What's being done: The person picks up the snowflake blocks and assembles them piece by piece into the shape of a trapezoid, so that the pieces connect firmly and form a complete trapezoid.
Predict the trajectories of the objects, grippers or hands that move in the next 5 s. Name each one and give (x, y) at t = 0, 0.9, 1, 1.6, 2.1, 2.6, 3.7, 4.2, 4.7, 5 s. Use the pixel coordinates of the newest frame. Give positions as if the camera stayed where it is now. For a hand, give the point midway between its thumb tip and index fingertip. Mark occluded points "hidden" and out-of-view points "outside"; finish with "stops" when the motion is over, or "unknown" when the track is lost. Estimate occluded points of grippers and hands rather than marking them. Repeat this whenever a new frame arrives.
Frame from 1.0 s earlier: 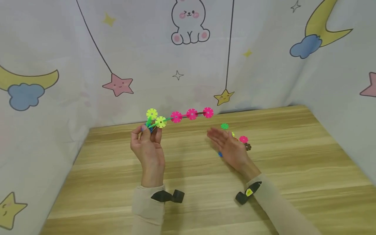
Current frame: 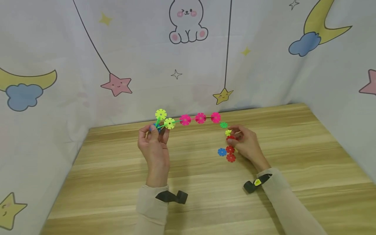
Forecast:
multicolored snowflake block assembly: (185, 120) (211, 132) (213, 134) (216, 142) (217, 147) (217, 149) (214, 148) (214, 148) (216, 149) (217, 151)
red snowflake block: (231, 138) (229, 108) (225, 110) (209, 118) (204, 125) stops
yellow snowflake block: (229, 133) (229, 133) (229, 133) (229, 133) hidden hidden (230, 133) (230, 130) (229, 118) (228, 112)
left hand: (151, 125) (178, 124) (180, 125) (187, 129) (191, 131) (192, 131) (188, 129) (189, 129) stops
right hand: (225, 134) (225, 106) (221, 109) (208, 116) (202, 125) (201, 128) (224, 130) (225, 127) (224, 116) (223, 111)

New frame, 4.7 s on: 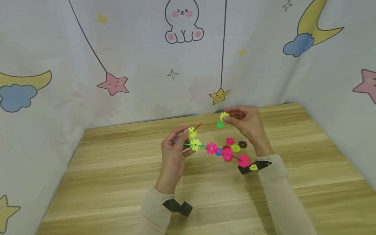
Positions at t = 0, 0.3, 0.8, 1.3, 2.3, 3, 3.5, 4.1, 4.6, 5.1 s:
multicolored snowflake block assembly: (211, 148) (213, 150) (214, 152) (212, 152) (209, 154) (203, 151) (204, 152) (205, 150) (207, 152) (209, 155)
red snowflake block: (197, 127) (198, 127) (202, 128) (201, 130) (197, 132) (189, 127) (190, 127) (190, 127) (192, 129) (196, 130)
yellow snowflake block: (224, 117) (223, 112) (211, 121) (207, 125) (202, 127) (193, 122) (194, 122) (194, 122) (197, 124) (200, 126)
pink snowflake block: (230, 141) (230, 141) (230, 141) (230, 141) (230, 141) (230, 141) (230, 140) (228, 136) (226, 126) (220, 122)
right hand: (220, 115) (219, 111) (208, 119) (203, 123) (200, 124) (224, 122) (224, 136) (224, 132) (222, 124) (216, 121)

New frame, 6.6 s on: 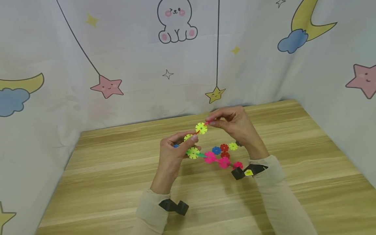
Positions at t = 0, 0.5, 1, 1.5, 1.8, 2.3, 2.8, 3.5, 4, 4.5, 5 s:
pink snowflake block: (209, 121) (207, 123) (208, 124) (206, 123) (206, 123) (205, 123) (204, 124) (204, 124) (203, 124) (202, 126) (203, 127)

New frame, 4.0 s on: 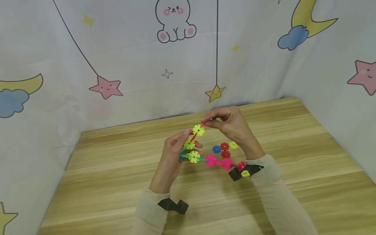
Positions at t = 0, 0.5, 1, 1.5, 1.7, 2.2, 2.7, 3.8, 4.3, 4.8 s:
multicolored snowflake block assembly: (211, 161) (209, 161) (210, 162) (210, 160) (210, 159) (211, 161) (218, 151) (209, 159) (212, 162) (211, 162)
yellow snowflake block: (199, 131) (197, 132) (199, 133) (196, 131) (196, 131) (194, 131) (195, 134) (186, 136) stops
pink snowflake block: (203, 124) (202, 126) (203, 127) (209, 123) (204, 127) (200, 128) (201, 129) (195, 134) (198, 135) (198, 135)
brown snowflake block: hidden hidden hidden hidden hidden hidden hidden (241, 139) (242, 135) (228, 122)
right hand: (200, 123) (199, 125) (200, 126) (206, 122) (201, 126) (199, 125) (199, 128) (234, 134) (235, 135) (225, 120)

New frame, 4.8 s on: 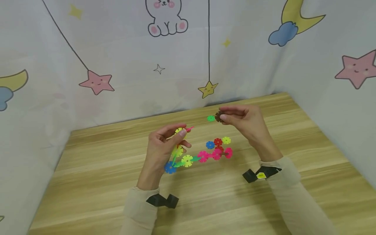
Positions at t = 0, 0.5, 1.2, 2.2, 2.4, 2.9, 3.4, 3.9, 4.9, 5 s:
multicolored snowflake block assembly: (203, 156) (202, 157) (202, 160) (202, 160) (198, 157) (199, 158) (198, 159) (199, 160) (201, 164) (202, 164)
yellow snowflake block: (180, 132) (180, 132) (184, 136) (185, 138) (183, 137) (180, 134) (178, 134) (179, 135) (181, 136) (182, 137)
pink snowflake block: (189, 129) (190, 130) (193, 135) (196, 137) (194, 135) (189, 132) (187, 131) (188, 132) (191, 134) (191, 135)
brown snowflake block: (220, 117) (203, 126) (202, 133) (202, 135) (201, 133) (196, 128) (194, 128) (195, 128) (198, 131) (199, 132)
yellow snowflake block: (226, 140) (226, 140) hidden hidden hidden (224, 140) (224, 137) (218, 121) (204, 126) (203, 127)
right hand: (217, 114) (201, 123) (198, 129) (198, 132) (197, 130) (221, 137) (220, 134) (215, 121) (202, 127) (202, 127)

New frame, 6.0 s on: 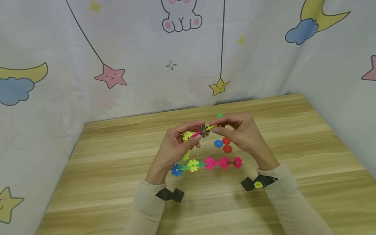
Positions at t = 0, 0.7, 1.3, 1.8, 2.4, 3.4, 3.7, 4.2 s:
blue snowflake block: (218, 143) (218, 143) (218, 143) (220, 141) (222, 127) (218, 128) (219, 130) (216, 129)
right hand: (209, 128) (218, 130) (211, 141) (213, 139) (217, 125) (215, 126) (214, 127) (211, 126)

